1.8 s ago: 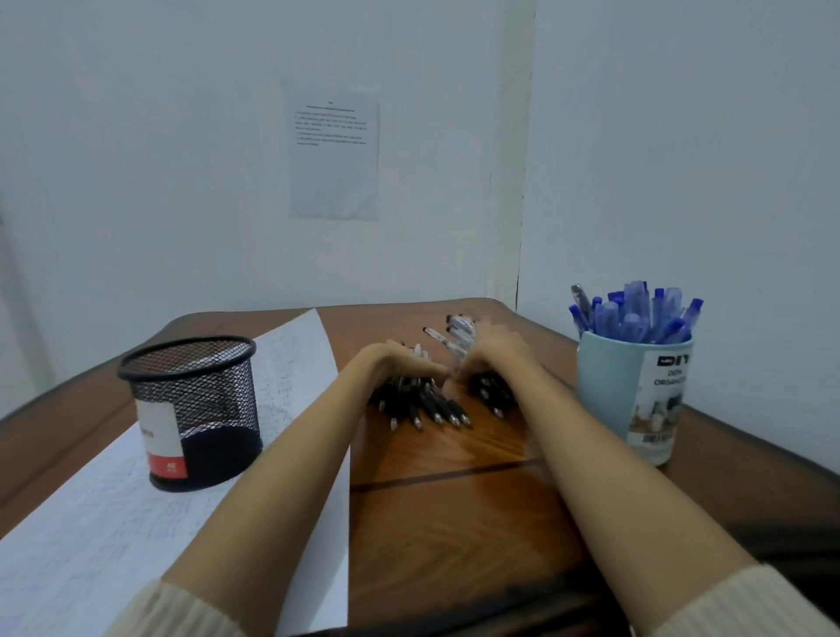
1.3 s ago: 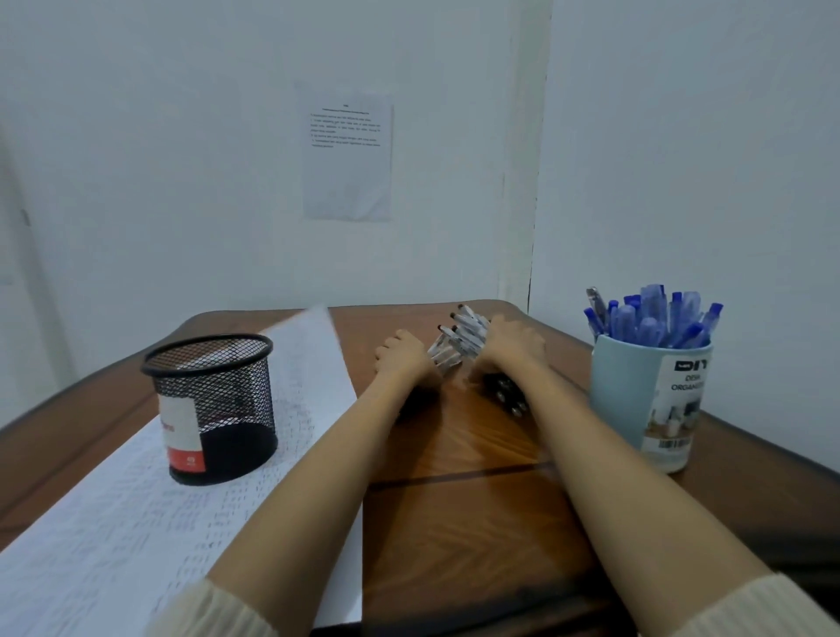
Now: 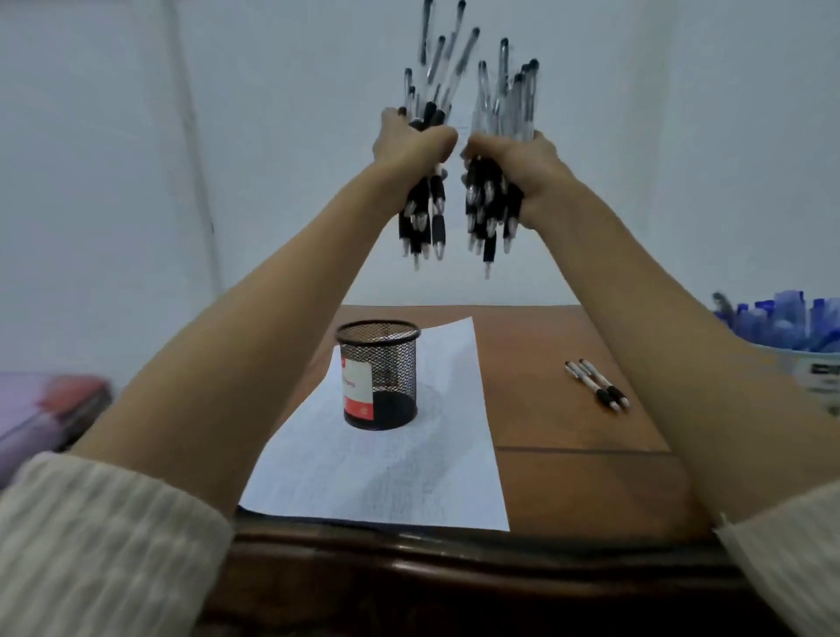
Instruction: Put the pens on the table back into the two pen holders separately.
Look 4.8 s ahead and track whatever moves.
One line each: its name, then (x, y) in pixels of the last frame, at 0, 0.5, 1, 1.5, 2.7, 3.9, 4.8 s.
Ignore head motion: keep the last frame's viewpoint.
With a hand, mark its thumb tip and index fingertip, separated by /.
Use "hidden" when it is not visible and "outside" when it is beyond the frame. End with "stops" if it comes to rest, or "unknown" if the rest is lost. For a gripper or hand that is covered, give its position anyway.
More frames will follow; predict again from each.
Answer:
bunch of black pens: (427, 144) (362, 211) (353, 178) (360, 218) (358, 265) hidden hidden
bunch of black pens: (499, 160) (422, 242) (435, 268) (417, 254) (404, 297) hidden hidden
black pen with clear barrel: hidden hidden hidden hidden hidden (441, 483) outside
left hand: (446, 150)/(416, 131) (378, 228)/(357, 202) (364, 202)/(341, 159) (373, 238)/(346, 201) (380, 258)/(379, 263) (300, 287)/(320, 283) (200, 430)/(238, 401)
right hand: (454, 154)/(484, 147) (387, 238)/(418, 225) (401, 252)/(430, 253) (375, 254)/(423, 225) (372, 273)/(389, 261) (420, 267)/(416, 256) outside

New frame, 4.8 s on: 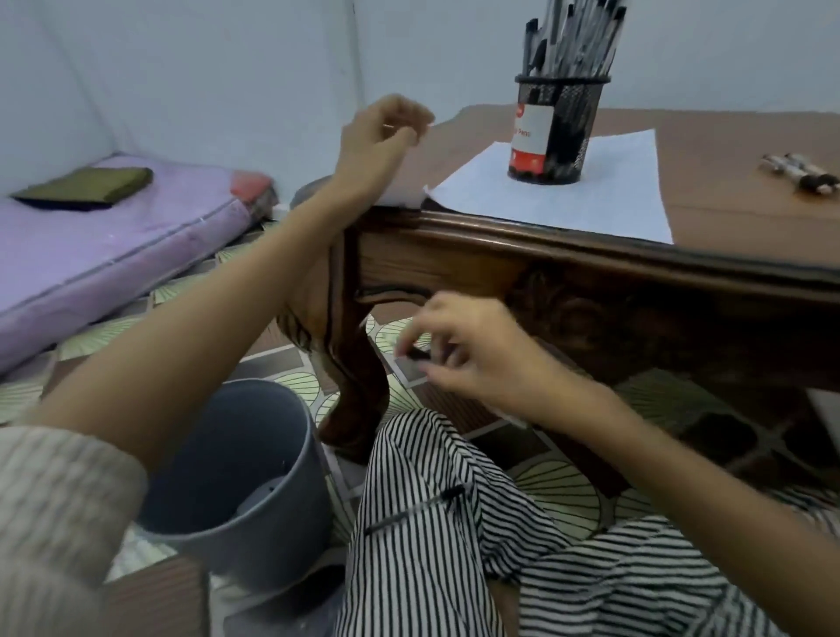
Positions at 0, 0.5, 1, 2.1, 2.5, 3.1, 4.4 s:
black pen with clear barrel: (453, 377) (393, 529) (242, 604) (142, 622) outside outside (634, 61)
black pen with clear barrel: (417, 508) hidden hidden hidden hidden outside (614, 131)
black pen with clear barrel: hidden (130, 584) (130, 584) (54, 548) outside outside outside
left hand: (408, 143)/(433, 126) (229, 263)/(249, 242) (39, 404)/(56, 382) (72, 558)/(78, 543) outside outside outside
right hand: (417, 364)/(397, 352) (381, 548)/(357, 538) (208, 622)/(168, 635) outside outside outside (645, 4)/outside

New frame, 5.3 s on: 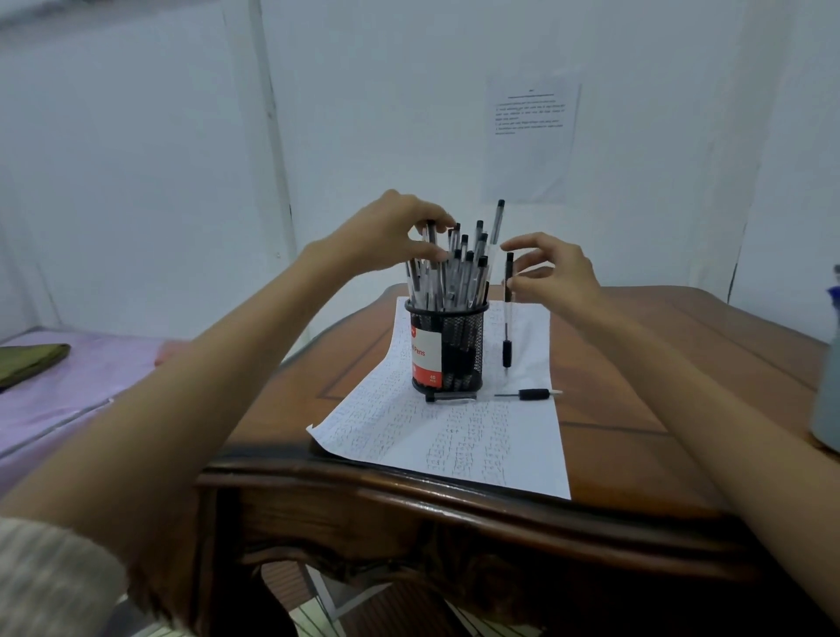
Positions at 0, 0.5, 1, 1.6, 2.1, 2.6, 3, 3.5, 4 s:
small bunch of black pens: (661, 363) (661, 363) (661, 363) (661, 363) (661, 363) (672, 367) (677, 369) (681, 370) (620, 317)
black pen with clear barrel: (508, 313) (497, 375) (509, 390) (497, 379) (418, 127) (438, 244) hidden hidden hidden
black pen with clear barrel: (491, 395) (491, 395) (512, 427) (515, 366) (431, 166) hidden hidden hidden hidden
left hand: (445, 254)/(452, 223) (432, 240)/(451, 229) (414, 235)/(420, 213) (410, 230)/(417, 221) (398, 226)/(414, 227) (395, 229)/(410, 225) (463, 296)/(445, 285) (472, 345)/(449, 301) (470, 343)/(446, 299)
right hand: (511, 284)/(501, 250) (500, 377)/(475, 367) (483, 414)/(460, 394) (497, 387)/(485, 386) (412, 138)/(411, 121) (427, 230)/(424, 203) (476, 226)/(476, 196) (636, 372)/(676, 371) (592, 306)/(587, 316)

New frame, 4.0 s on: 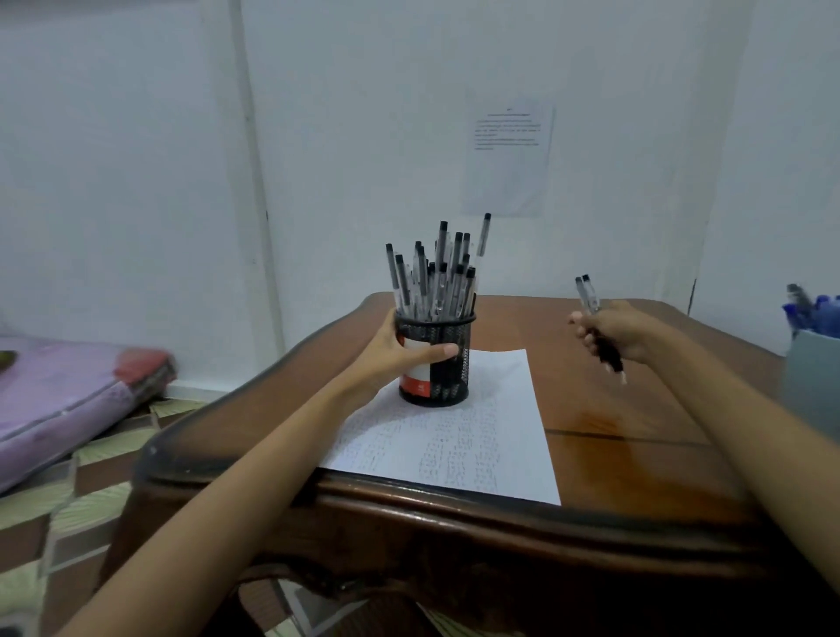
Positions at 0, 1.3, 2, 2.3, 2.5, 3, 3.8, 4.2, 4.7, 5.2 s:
small bunch of black pens: (600, 328) (385, 247) hidden hidden hidden hidden hidden hidden hidden hidden
black pen with clear barrel: hidden hidden hidden hidden (473, 274) (469, 158) (435, 242) (437, 253) (436, 261) hidden
left hand: (459, 353)/(432, 309) (434, 338)/(437, 318) (438, 340)/(436, 319) stops
right hand: (571, 318)/(567, 327) (403, 237)/(409, 218) (415, 248)/(437, 195) (423, 284)/(489, 227) (452, 248)/(470, 228) (446, 190)/(426, 133) (418, 308)/(405, 296) (407, 243)/(428, 206) (426, 219)/(418, 208) (412, 297)/(428, 265)

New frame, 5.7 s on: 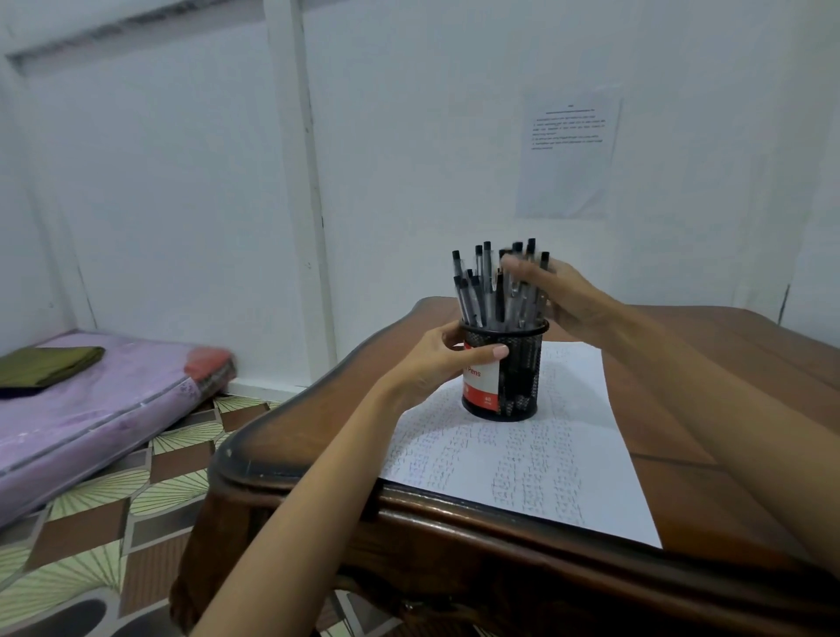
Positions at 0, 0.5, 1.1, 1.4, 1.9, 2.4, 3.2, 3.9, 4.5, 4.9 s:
right hand: (491, 265)/(490, 272) (497, 187)/(468, 214) (491, 205)/(505, 233) (451, 174)/(443, 203) (442, 278)/(468, 295) (468, 249)/(468, 268) (475, 222)/(465, 274) (478, 267)/(470, 264) (487, 310)/(503, 259) (495, 315)/(492, 263)

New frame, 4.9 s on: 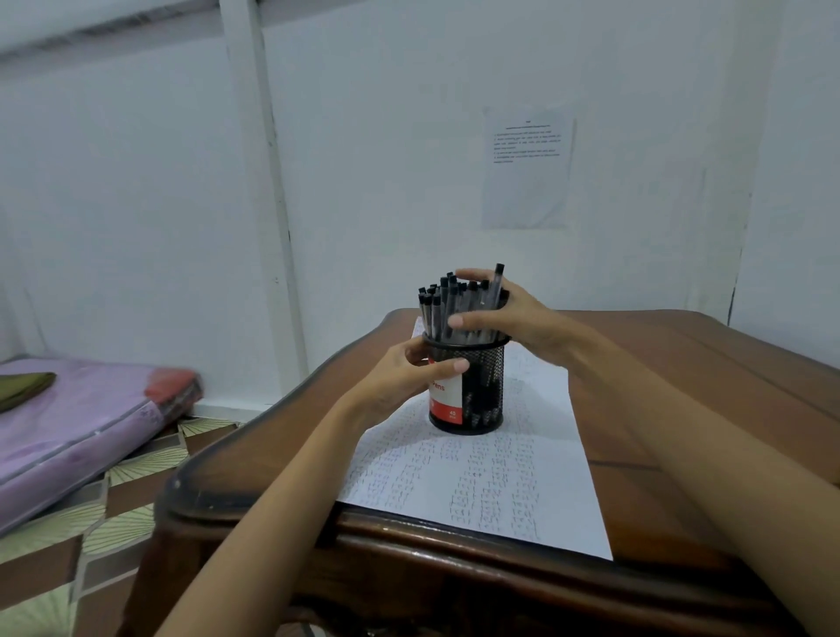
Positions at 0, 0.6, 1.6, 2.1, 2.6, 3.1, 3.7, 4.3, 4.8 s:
black mesh pen holder: (466, 386) (466, 386) (466, 386) (467, 385) (550, 393) (555, 393) (565, 395) stops
white handwritten sheet of paper: (475, 447) (475, 447) (475, 447) (472, 449) (573, 465) (579, 467) stops
left hand: (468, 368)/(470, 343) (469, 368)/(469, 341) (469, 369)/(468, 339) (471, 397)/(472, 359) (560, 406)/(545, 353) (568, 410)/(552, 362) (572, 409)/(555, 368) (576, 401)/(548, 362) (583, 412)/(556, 364)
right hand: (452, 328)/(451, 277) (440, 275)/(430, 285) (473, 372)/(477, 341) (520, 445)/(508, 397) (625, 459)/(587, 409) (618, 454)/(591, 414) (683, 364)/(651, 341) outside/(836, 258) outside

